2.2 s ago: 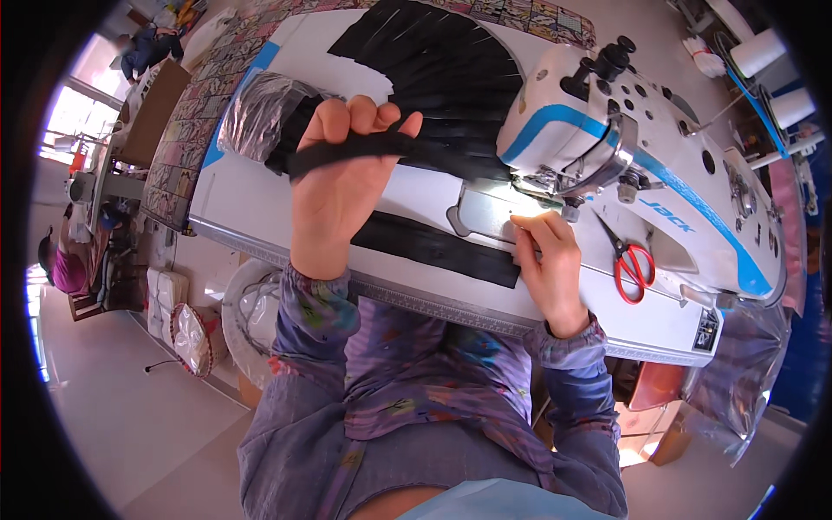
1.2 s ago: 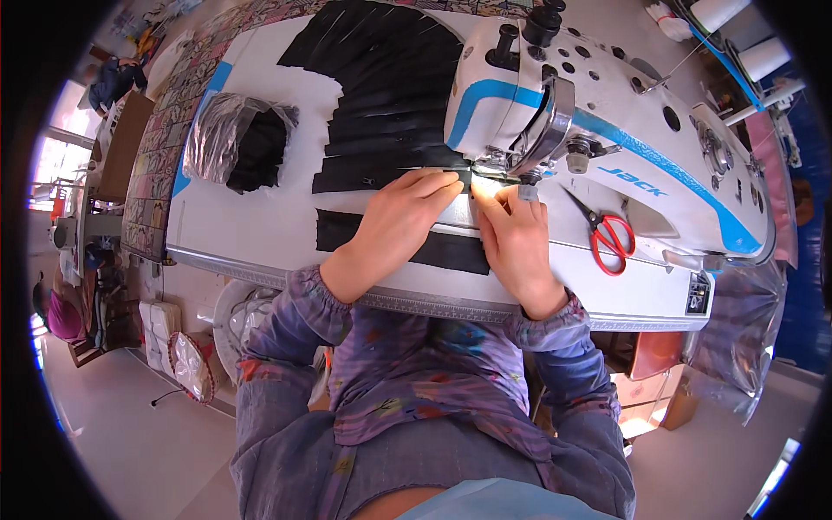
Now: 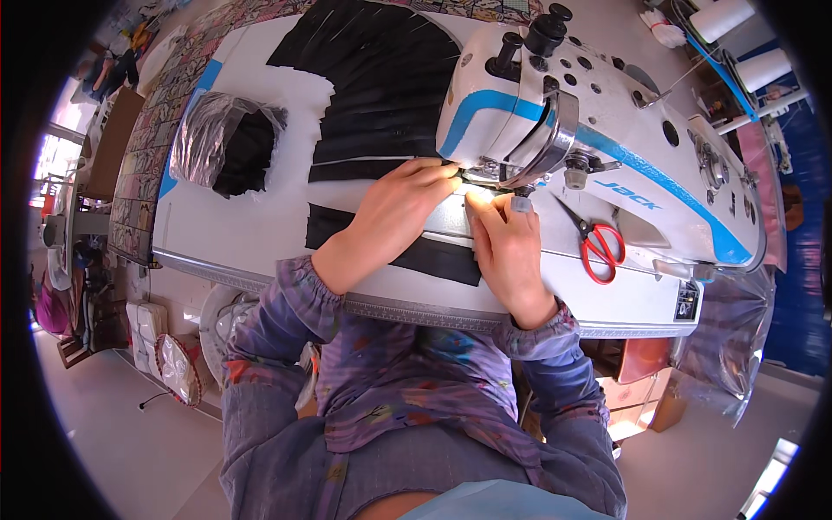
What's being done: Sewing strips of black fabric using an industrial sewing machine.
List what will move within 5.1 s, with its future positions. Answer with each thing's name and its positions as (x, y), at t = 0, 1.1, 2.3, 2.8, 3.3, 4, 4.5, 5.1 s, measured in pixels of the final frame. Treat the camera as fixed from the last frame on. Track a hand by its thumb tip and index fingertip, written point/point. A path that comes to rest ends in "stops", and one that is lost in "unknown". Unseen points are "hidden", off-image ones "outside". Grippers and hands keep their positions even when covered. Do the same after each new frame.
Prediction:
black fabric strip: hidden (413, 229) (408, 182) (413, 183) (359, 186) (369, 174) (371, 162) (385, 157)
black fabric strip: hidden hidden hidden (418, 229) (418, 229) (418, 229) (418, 229) (351, 187)
left hand: (428, 200)/(450, 181) (411, 223)/(400, 217) (397, 174)/(398, 169) (393, 200)/(406, 189) (419, 207)/(444, 192) (430, 203)/(451, 188) (428, 190)/(448, 177) (428, 208)/(444, 195)
right hand: (481, 217)/(473, 195) (470, 267)/(465, 248) (452, 258)/(448, 225) (473, 243)/(472, 217) (464, 225)/(460, 192) (469, 221)/(469, 191) (478, 227)/(471, 204) (486, 227)/(471, 196)

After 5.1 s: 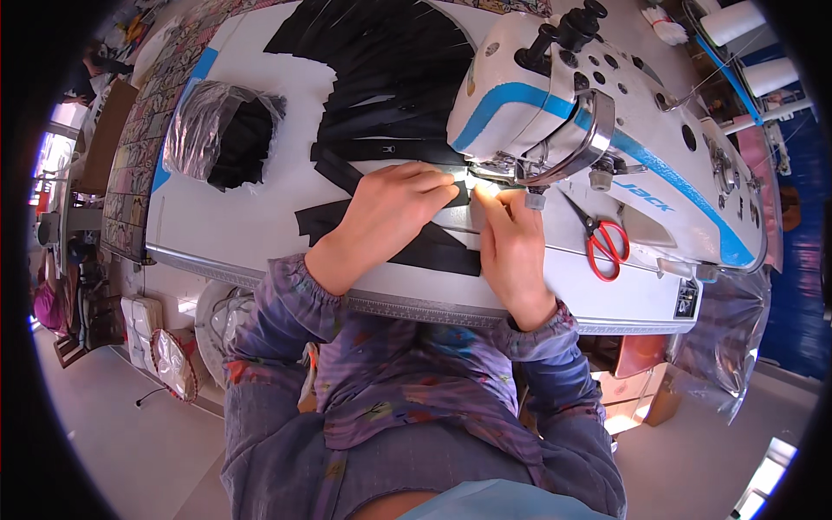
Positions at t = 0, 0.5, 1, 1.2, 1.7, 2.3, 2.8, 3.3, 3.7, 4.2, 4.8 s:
black fabric strip: (358, 182) (365, 191) (365, 178) (368, 174) (368, 167) (371, 163) (371, 163) (371, 163) (371, 163) hidden hidden
black fabric strip: hidden hidden hidden hidden (420, 232) (424, 222) (373, 194) (372, 187) (379, 176) (381, 163) (370, 155)
black fabric strip: (406, 252) (406, 252) (406, 252) (406, 252) (406, 252) (406, 252) (406, 252) (406, 252) (406, 252) (406, 252) (447, 197)
left hand: (432, 202)/(449, 190) (441, 204)/(454, 184) (445, 201)/(458, 184) (444, 197)/(458, 181) (437, 184)/(452, 173) (431, 209)/(430, 198) (428, 216)/(442, 187) (435, 211)/(455, 184) (437, 207)/(461, 183) (434, 194)/(462, 174) (434, 188)/(447, 177)
right hand: (491, 222)/(476, 190) (485, 224)/(476, 187) (491, 222)/(477, 188) (494, 224)/(477, 187) (491, 221)/(477, 192) (470, 237)/(477, 228) (477, 223)/(472, 198) (478, 221)/(467, 191) (482, 218)/(473, 192) (481, 219)/(474, 194) (485, 232)/(465, 206)

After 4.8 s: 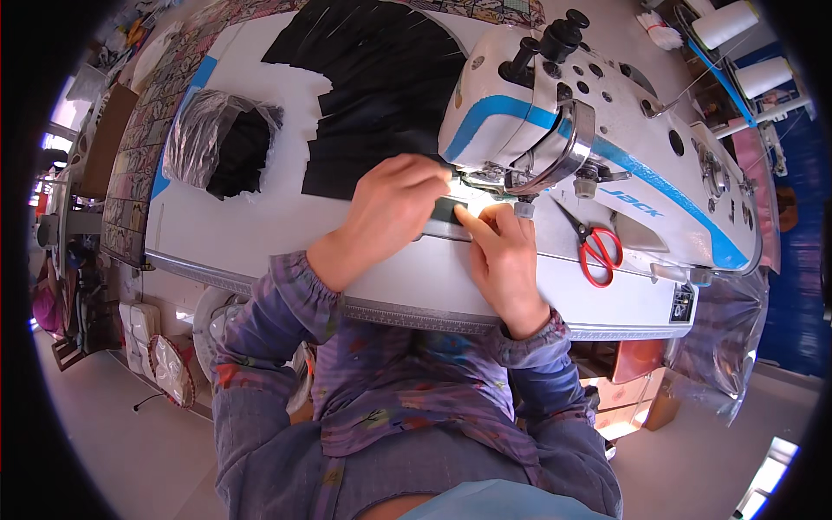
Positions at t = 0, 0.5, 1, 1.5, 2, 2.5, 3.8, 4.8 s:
black fabric strip: (435, 208) (362, 188) (365, 182) (345, 170) hidden hidden hidden hidden
bunch of black fabric strips: hidden hidden hidden hidden (240, 148) (240, 151) (285, 161) (403, 234)
left hand: (427, 198)/(440, 186) (430, 210)/(447, 195) (431, 205)/(449, 192) (429, 190)/(443, 178) (277, 201)/(277, 195) (263, 185)/(246, 169) (253, 192)/(233, 180) (357, 278)/(376, 267)
right hand: (478, 241)/(457, 215) (488, 230)/(470, 195) (489, 234)/(473, 198) (485, 222)/(470, 196) (289, 160)/(278, 137) (258, 133)/(276, 118) (353, 163)/(359, 181) (454, 217)/(464, 202)

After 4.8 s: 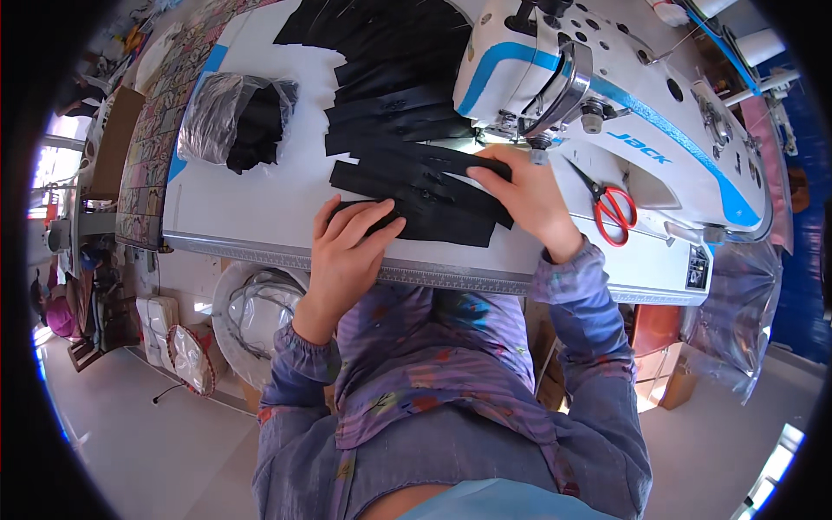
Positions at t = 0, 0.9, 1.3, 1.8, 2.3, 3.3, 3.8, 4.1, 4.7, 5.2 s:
black fabric strip: (429, 155) (382, 155) (386, 150) (390, 143) (392, 139) (395, 130) hidden hidden hidden hidden
black fabric strip: hidden hidden hidden hidden hidden (373, 157) (382, 147) (386, 142) (383, 138) (389, 133)
left hand: (378, 241)/(397, 229) (442, 174)/(461, 158) (442, 176)/(464, 157) (443, 176)/(466, 157) (440, 168)/(469, 149) (442, 175)/(458, 163) (450, 180)/(470, 160) (450, 176)/(468, 157) (449, 162)/(461, 149) (454, 198)/(448, 188)
right hand: (472, 179)/(481, 165) (503, 193)/(476, 162) (504, 192)/(478, 156) (507, 193)/(483, 155) (505, 192)/(483, 157) (506, 196)/(477, 156) (513, 195)/(486, 155) stops

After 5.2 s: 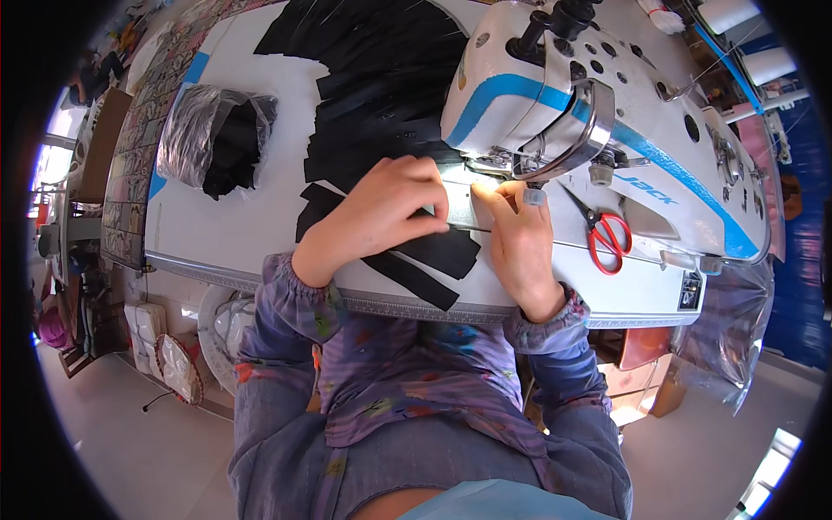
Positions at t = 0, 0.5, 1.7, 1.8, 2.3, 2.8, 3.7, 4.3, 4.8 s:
bunch of black fabric strips: (410, 251) (410, 251) (381, 235) (379, 232) (383, 224) (404, 250) stops
black fabric strip: hidden hidden hidden hidden (401, 195) (376, 238) (362, 173) stops
left hand: (441, 227)/(434, 216) (446, 236)/(439, 224) (356, 231)/(359, 224) (386, 263)/(390, 254) (455, 302)/(459, 296) (332, 202)/(373, 178) (438, 200)/(448, 186) (433, 197)/(457, 178) (442, 194)/(457, 177)
right hand: (505, 219)/(482, 186) (501, 206)/(492, 190) (465, 238)/(477, 223) (457, 233)/(470, 222) (456, 227)/(470, 223) (433, 311)/(441, 306) (462, 221)/(464, 187) (467, 218)/(471, 185) (468, 218)/(473, 187)

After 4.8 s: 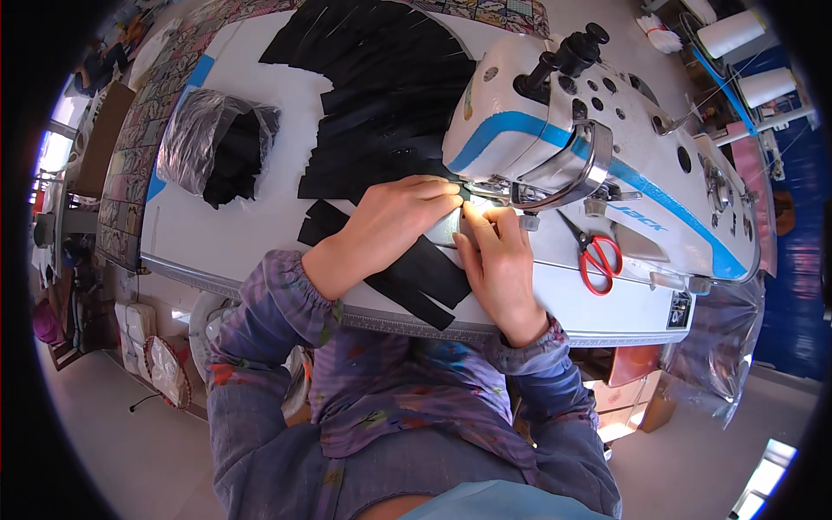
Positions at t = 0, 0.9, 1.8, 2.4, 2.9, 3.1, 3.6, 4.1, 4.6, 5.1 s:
black fabric strip: (364, 188) (353, 175) hidden hidden hidden hidden hidden hidden hidden hidden
black fabric strip: hidden (417, 231) (349, 205) (418, 205) (356, 197) (358, 195) (362, 184) (363, 177) (372, 170) (372, 170)
black fabric strip: hidden hidden hidden hidden hidden hidden (412, 253) (412, 253) (381, 234) (348, 202)
left hand: (438, 214)/(452, 198) (420, 211)/(432, 207) (429, 251)/(419, 229) (430, 204)/(423, 196) (425, 214)/(442, 202) (427, 213)/(447, 202) (430, 208)/(450, 196) (430, 196)/(448, 187) (422, 267)/(423, 251) (427, 201)/(430, 190)
right hand: (462, 238)/(468, 208) (455, 259)/(453, 238) (474, 238)/(473, 230) (477, 237)/(475, 225) (471, 230)/(463, 198) (474, 228)/(467, 198) (476, 229)/(468, 200) (477, 229)/(468, 202) (472, 254)/(453, 243) (480, 243)/(460, 210)

